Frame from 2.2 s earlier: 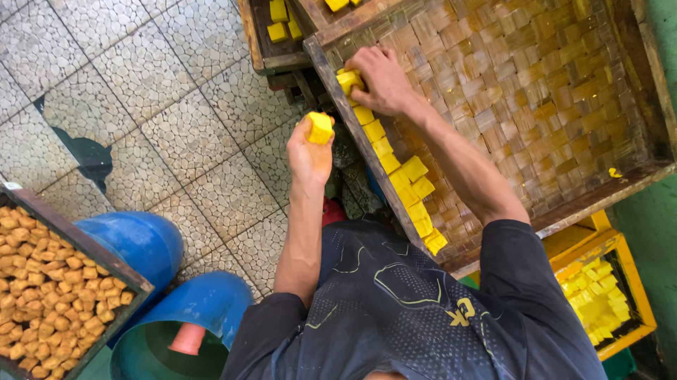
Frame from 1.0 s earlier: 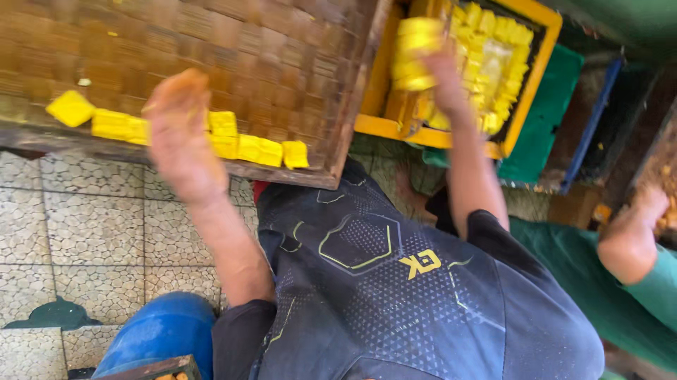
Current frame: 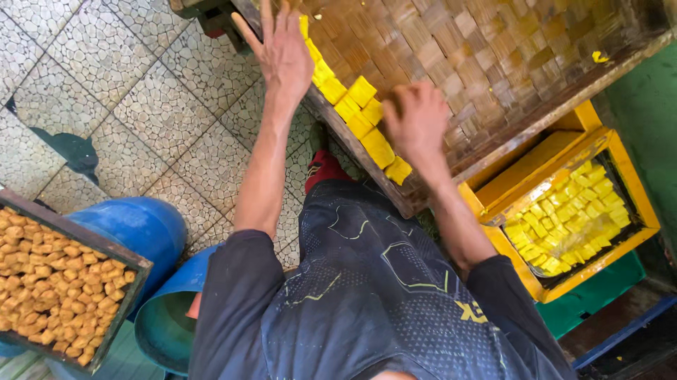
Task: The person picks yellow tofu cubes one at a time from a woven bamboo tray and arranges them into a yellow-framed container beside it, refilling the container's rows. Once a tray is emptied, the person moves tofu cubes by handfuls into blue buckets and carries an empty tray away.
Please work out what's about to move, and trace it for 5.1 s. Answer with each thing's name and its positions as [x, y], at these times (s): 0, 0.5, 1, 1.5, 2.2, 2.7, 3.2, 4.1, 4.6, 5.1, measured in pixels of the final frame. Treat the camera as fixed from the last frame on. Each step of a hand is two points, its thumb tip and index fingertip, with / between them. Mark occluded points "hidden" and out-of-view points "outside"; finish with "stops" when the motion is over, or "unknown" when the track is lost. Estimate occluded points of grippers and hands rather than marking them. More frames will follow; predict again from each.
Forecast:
handful of yellow tofu cubes: [364, 99] [357, 98] [300, 49] [272, 55] [309, 48] [356, 61] [580, 230] hidden hidden hidden
yellow tofu cube: hidden hidden hidden hidden hidden hidden [345, 144] [377, 140] [363, 121] [312, 120]
small stack of yellow tofu cubes: [381, 153] [381, 153] [381, 153] [381, 153] [381, 153] [381, 153] [381, 153] [381, 153] [391, 166] [643, 228]
left hand: [293, 32]/[292, 10] [322, 62]/[309, 44] [288, 43]/[305, 30] [253, 51]/[274, 33] [271, 35]/[311, 19] [317, 40]/[363, 30] [317, 89]/[323, 77] [375, 145]/[368, 126] [358, 123]/[354, 105] [306, 121]/[300, 104]
right hand: [390, 111]/[401, 98] [363, 106]/[371, 82] [331, 77]/[329, 44] [346, 94]/[337, 77] [359, 126]/[360, 93] [339, 75]/[383, 31] [554, 219]/[607, 219] [409, 184]/[418, 171] [393, 177]/[390, 153] [633, 225]/[649, 217]

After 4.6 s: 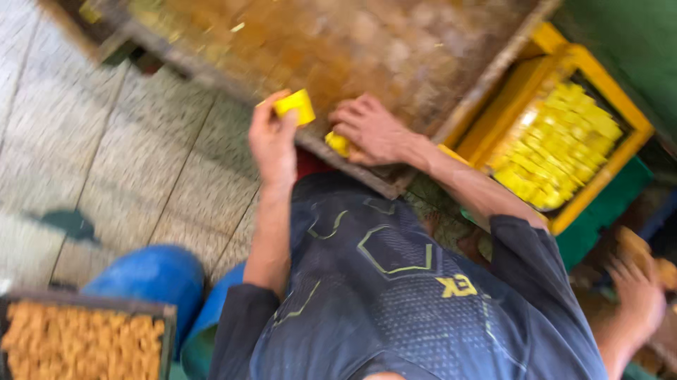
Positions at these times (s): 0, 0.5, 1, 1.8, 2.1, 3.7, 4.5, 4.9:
woven bamboo tray with wooden frame: [333, 58] [333, 58] [333, 58] [333, 58] [333, 58] outside hidden hidden
yellow tofu cube: [295, 108] [243, 124] [293, 113] [495, 154] [495, 154] hidden hidden hidden
small stack of yellow tofu cubes: [337, 142] [607, 122] [586, 122] hidden hidden hidden hidden hidden
yellow tofu cube: [343, 150] [343, 150] [343, 150] [323, 154] [386, 127] hidden hidden hidden
left hand: [291, 111]/[282, 94] [237, 127]/[227, 111] [295, 121]/[286, 106] [140, 160]/[134, 153] [124, 156]/[123, 153] [118, 194]/[121, 196] [211, 130]/[216, 126] [226, 105]/[231, 106]
right hand: [347, 152]/[335, 130] [599, 121]/[612, 109] [580, 135]/[594, 116] [329, 159]/[329, 144] [390, 148]/[402, 126] outside unknown

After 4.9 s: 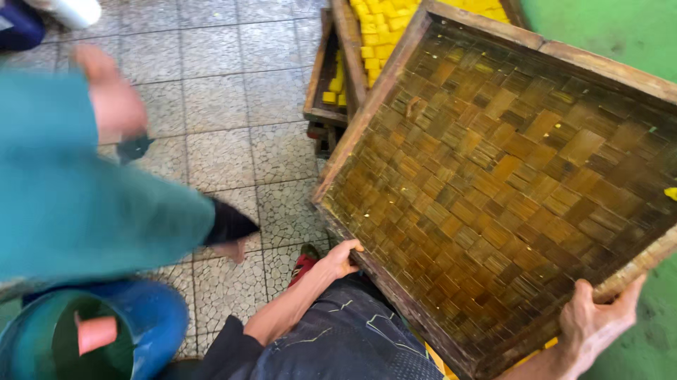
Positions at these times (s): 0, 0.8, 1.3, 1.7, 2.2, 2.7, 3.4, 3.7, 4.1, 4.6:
woven bamboo tray with wooden frame: [508, 185] [323, 88] [212, 241] [186, 335] [152, 374] [157, 364] [157, 375] outside [139, 377] [139, 377]
pink plastic water scoop: [96, 334] [96, 334] [96, 334] [96, 334] [96, 334] [103, 325] [95, 340] [71, 334] [164, 357] [130, 316]
left hand: [367, 242]/[367, 243] [337, 216]/[339, 221] [158, 266]/[175, 255] outside/[189, 362] outside outside outside outside [209, 285]/[217, 266] [189, 280]/[196, 264]
right hand: [590, 287]/[631, 269] [396, 110]/[414, 45] [203, 244]/[163, 246] [168, 345]/outside [25, 356]/[28, 349] [88, 323]/[78, 328] [89, 341]/[99, 322] [60, 320]/[58, 308] [151, 375]/[147, 376] [135, 339]/[121, 340]

